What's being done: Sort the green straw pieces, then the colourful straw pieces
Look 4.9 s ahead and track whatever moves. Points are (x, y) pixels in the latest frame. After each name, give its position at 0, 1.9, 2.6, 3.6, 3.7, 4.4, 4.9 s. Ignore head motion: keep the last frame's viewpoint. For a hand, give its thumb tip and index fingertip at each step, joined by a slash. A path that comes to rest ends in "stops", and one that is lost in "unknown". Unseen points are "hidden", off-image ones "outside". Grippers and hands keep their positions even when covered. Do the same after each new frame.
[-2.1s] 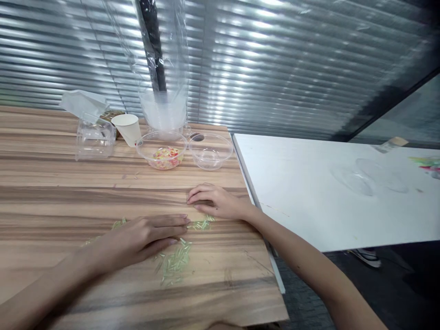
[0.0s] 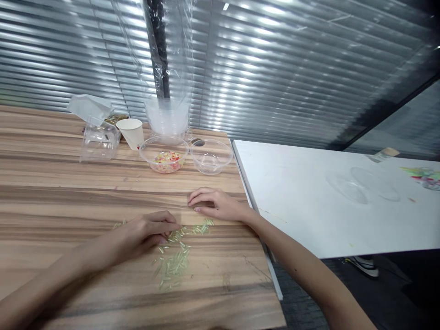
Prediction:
left hand: (166, 236)/(187, 229) (164, 245)/(184, 235) (166, 243)/(186, 232) unknown

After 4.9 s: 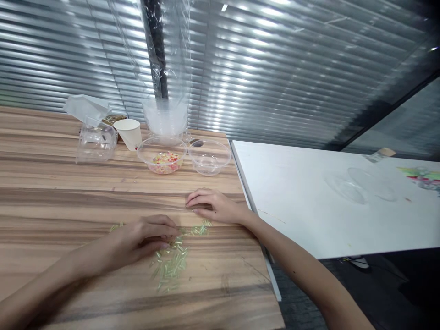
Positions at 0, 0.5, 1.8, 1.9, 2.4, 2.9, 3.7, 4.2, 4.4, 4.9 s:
left hand: (170, 243)/(184, 243) (170, 241)/(184, 243) (156, 218)/(172, 212) (158, 222)/(176, 216) (171, 234)/(183, 236) (138, 208)/(157, 187) (110, 182)/(122, 165) (104, 186)/(116, 166) (116, 182)/(128, 171) (143, 190)/(150, 180)
right hand: (195, 210)/(186, 211) (195, 210)/(186, 211) (196, 210)/(185, 211) (196, 209)/(186, 211) (195, 210)/(186, 211) (196, 210)/(186, 211) (194, 209)/(186, 210) (203, 206)/(199, 204) (201, 215)/(200, 212) (202, 216)/(201, 216)

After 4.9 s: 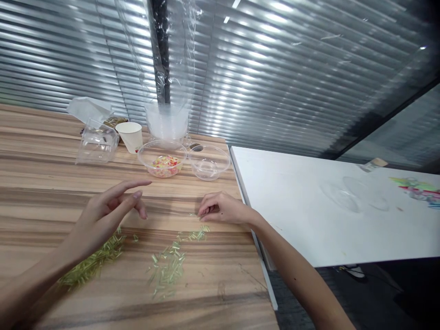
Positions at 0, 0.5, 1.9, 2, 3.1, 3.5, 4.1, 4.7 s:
left hand: (144, 193)/(150, 183) (179, 233)/(189, 209) (152, 218)/(144, 215) (157, 225)/(158, 223) (180, 247)/(196, 248) (183, 239)/(192, 242) (182, 242)/(189, 239) (178, 243)/(184, 240)
right hand: (200, 221)/(199, 221) (200, 230)/(198, 228) (197, 231)/(194, 231) (199, 234)/(195, 234) (201, 237)/(199, 238) (198, 241)/(198, 239) (192, 246)/(193, 241) (187, 246)/(188, 243)

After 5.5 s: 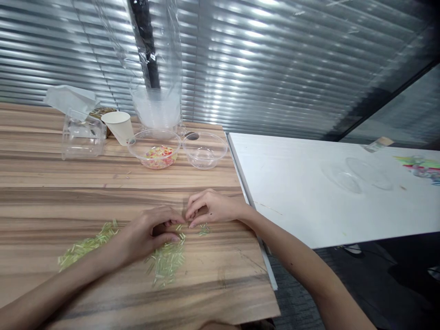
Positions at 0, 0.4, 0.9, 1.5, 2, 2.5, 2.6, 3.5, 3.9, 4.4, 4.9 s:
left hand: (179, 234)/(185, 226) (182, 234)/(188, 241) (135, 215)/(136, 228) (160, 237)/(164, 250) (163, 237)/(164, 250) (149, 225)/(156, 233) (151, 228)/(156, 235) (147, 213)/(156, 212) (171, 216)/(177, 218) (155, 225)/(153, 235) (159, 249)/(159, 260)
right hand: (190, 229)/(188, 226) (191, 228)/(189, 227) (186, 229)/(185, 228) (179, 244)/(181, 245) (179, 223)/(180, 225) (176, 220)/(172, 222) (177, 217)/(174, 217) (180, 224)/(176, 229) (178, 247)/(173, 254) (180, 251)/(177, 259) (181, 250)/(176, 258)

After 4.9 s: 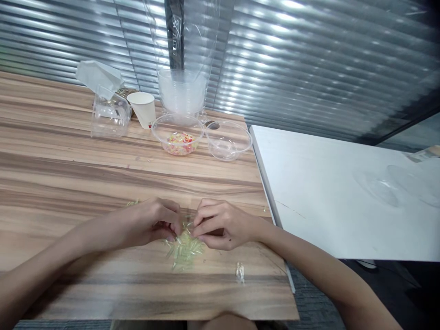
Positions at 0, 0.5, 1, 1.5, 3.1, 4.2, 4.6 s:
bunch of green straw pieces: (184, 248) (183, 249) (184, 249) (184, 251) (183, 255) (180, 259) (184, 255)
left hand: (177, 233)/(178, 244) (173, 234)/(172, 246) (185, 227)/(187, 236) (190, 230)/(192, 239) unknown
right hand: (199, 237)/(194, 244) (201, 239)/(195, 246) (200, 236)/(194, 243) (193, 239)/(193, 241) (190, 205)/(190, 210) (196, 254)/(191, 255) (202, 257)/(199, 258)

